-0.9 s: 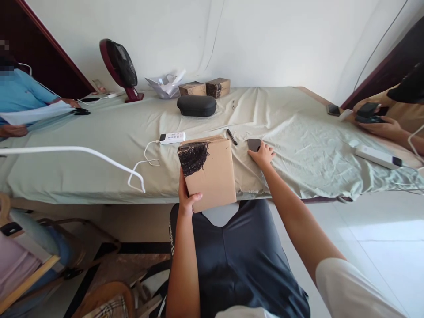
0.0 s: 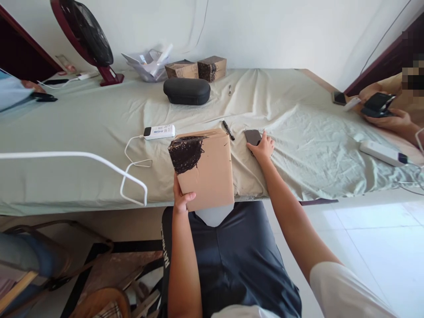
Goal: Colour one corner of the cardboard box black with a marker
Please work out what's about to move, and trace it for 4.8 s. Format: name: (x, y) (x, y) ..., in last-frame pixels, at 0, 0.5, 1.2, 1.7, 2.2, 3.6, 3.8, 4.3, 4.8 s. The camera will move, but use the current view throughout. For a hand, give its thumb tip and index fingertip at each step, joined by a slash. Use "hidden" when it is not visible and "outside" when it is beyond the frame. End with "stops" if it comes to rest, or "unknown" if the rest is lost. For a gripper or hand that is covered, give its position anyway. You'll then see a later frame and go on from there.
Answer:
right hand: (248, 145)/(265, 131) (258, 147)/(263, 132) (261, 142)/(262, 134) (261, 143)/(258, 135) (260, 139)/(257, 132) (263, 140)/(259, 133) (261, 141)/(258, 133) (265, 147)/(257, 144) (265, 147)/(258, 148)

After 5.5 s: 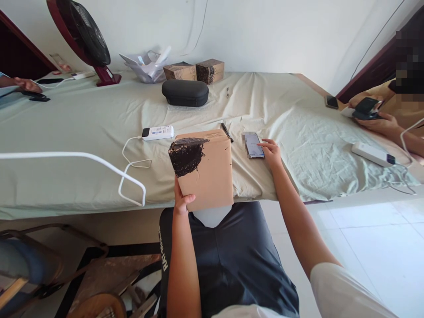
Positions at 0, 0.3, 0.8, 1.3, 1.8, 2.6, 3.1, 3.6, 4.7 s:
right hand: (263, 148)/(256, 146) (261, 148)/(255, 147) (259, 148)/(253, 145) (258, 148)/(253, 144) (258, 150)/(253, 151) (254, 141)/(251, 136) (252, 142)/(251, 137) (258, 141)/(254, 136) (261, 145)/(257, 139)

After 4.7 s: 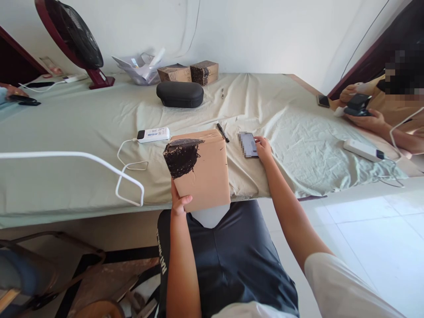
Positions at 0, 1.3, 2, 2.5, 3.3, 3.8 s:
right hand: (256, 144)/(253, 139) (255, 143)/(249, 139) (255, 144)/(252, 136) (252, 144)/(252, 136) (240, 142)/(250, 132) (240, 143)/(252, 129)

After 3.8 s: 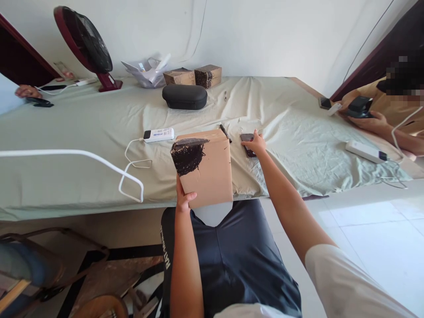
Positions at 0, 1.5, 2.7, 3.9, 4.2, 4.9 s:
right hand: (242, 144)/(254, 130) (243, 142)/(253, 131) (242, 150)/(254, 144) (241, 149)/(253, 144) (243, 154)/(255, 144) (224, 136)/(222, 137)

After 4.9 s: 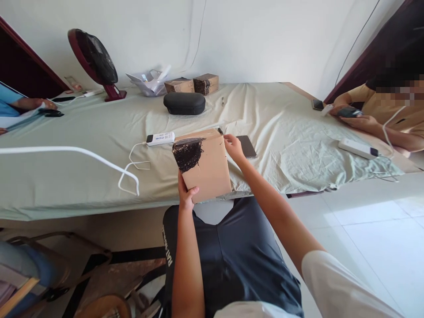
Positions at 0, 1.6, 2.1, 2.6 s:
cardboard box with blackened corner: (203, 165) (218, 159) (223, 197) (224, 169)
left hand: (196, 187)/(184, 166) (196, 205)/(184, 176) unknown

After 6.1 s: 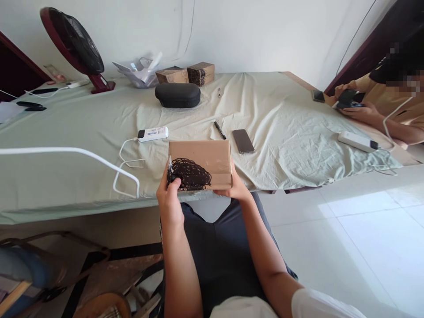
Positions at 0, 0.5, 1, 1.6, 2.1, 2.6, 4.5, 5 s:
black marker pen: (220, 131) (220, 131) (220, 131) (217, 129) (225, 130) (226, 138) (196, 131) (199, 134)
left hand: (178, 177)/(174, 160) (177, 174)/(173, 157) (193, 186)/(185, 173) (194, 186)/(186, 168) (195, 186)/(185, 169) (198, 186)/(183, 164) (204, 185)/(177, 161) (205, 187)/(177, 160)

